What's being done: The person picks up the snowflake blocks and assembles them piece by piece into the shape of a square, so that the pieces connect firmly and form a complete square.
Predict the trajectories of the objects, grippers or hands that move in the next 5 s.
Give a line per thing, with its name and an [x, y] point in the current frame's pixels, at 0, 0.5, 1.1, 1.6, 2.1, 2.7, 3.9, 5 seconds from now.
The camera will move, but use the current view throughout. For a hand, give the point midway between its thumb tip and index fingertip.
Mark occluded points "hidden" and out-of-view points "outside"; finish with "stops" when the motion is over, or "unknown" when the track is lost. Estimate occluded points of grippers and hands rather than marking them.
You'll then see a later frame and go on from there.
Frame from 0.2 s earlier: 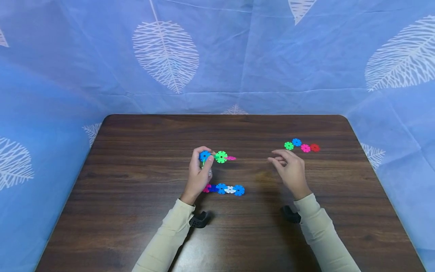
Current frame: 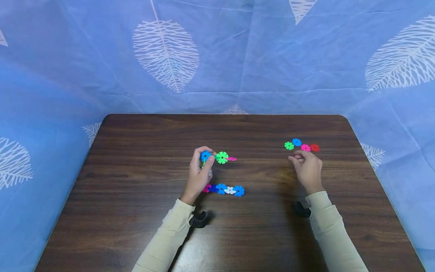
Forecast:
pink snowflake block: [306, 148] [305, 148] [305, 148] [306, 148] [303, 149] [263, 156] [238, 163] [232, 154]
left hand: [217, 153] [216, 154] [215, 157] [218, 160] [222, 163] [221, 161] [222, 162] [219, 158]
right hand: [297, 155] [313, 147] [311, 147] [312, 147] [310, 148] [269, 157] [246, 164] [244, 167]

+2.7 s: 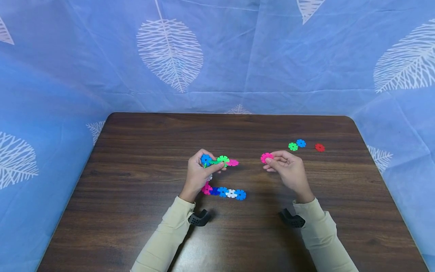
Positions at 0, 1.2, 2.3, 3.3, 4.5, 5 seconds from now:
multicolored snowflake block assembly: [210, 178] [210, 179] [210, 177] [218, 177] [228, 187] [226, 188]
pink snowflake block: [233, 162] [234, 163] [229, 157] [227, 150] hidden hidden
pink snowflake block: [267, 158] [242, 165] [236, 156] [233, 146] [215, 154] [213, 155]
right hand: [273, 159] [249, 166] [247, 168] [253, 175] [254, 170] [254, 168]

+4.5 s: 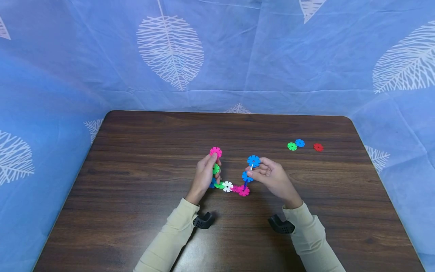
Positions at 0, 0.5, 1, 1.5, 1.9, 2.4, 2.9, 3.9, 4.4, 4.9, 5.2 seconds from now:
pink snowflake block: [215, 153] [213, 153] [209, 151] [208, 151] [208, 150] [207, 151] [206, 150] [208, 152] [212, 154] [213, 155] [215, 156]
red snowflake block: [318, 147] [318, 147] [318, 147] [317, 146] [317, 146] [323, 146] [308, 139] [240, 151] [225, 156] [220, 157] [221, 158]
left hand: [223, 159] [221, 157] [218, 155] [217, 153] [217, 153] [216, 155] [214, 153] [217, 155] [220, 156] [222, 157] [223, 159]
right hand: [254, 169] [254, 167] [310, 153] [327, 148] [324, 147] [326, 146] [312, 138] [243, 153] [232, 158] [228, 158] [228, 159]

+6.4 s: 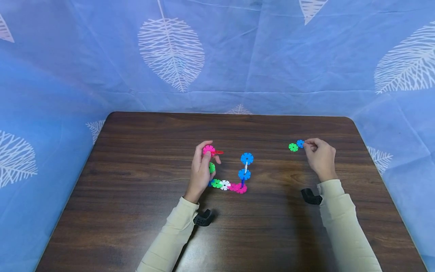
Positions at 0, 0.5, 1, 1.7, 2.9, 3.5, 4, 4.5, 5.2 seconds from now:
green snowflake block: [293, 147] [293, 146] [294, 146] [291, 151] [241, 152] [228, 158] [228, 158] [229, 157] [223, 153]
left hand: [216, 146] [216, 151] [215, 151] [214, 152] [219, 152] [219, 153] [220, 153] [221, 153] [218, 152]
right hand: [309, 143] [302, 149] [298, 151] [299, 150] [247, 150] [236, 155] [235, 155] [236, 154] [305, 137]

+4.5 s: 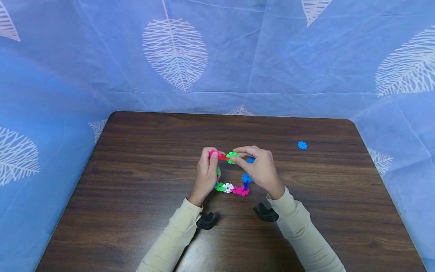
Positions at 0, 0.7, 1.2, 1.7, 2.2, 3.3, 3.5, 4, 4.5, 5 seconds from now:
red snowflake block: [223, 158] [219, 153] [217, 152] [217, 152] [216, 151] hidden hidden hidden [218, 153] [218, 154]
green snowflake block: [232, 157] [226, 153] [224, 153] [224, 153] [224, 153] [226, 154] stops
blue snowflake block: [302, 145] [302, 145] [302, 145] [303, 144] [306, 144] [272, 151] [267, 151] [245, 157] [238, 157] [237, 158]
right hand: [238, 154] [307, 138] [320, 148] [310, 144] [310, 144] [278, 150] [272, 153] [254, 159] [246, 158] [243, 159]

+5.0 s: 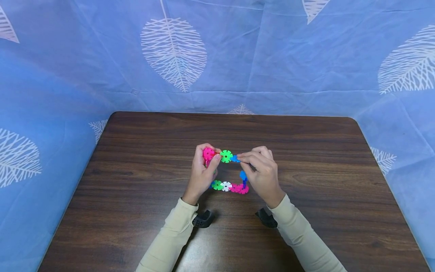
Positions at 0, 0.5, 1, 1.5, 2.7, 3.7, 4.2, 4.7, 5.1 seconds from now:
right hand: [243, 159] [244, 159] [245, 157] [256, 155] [256, 159] stops

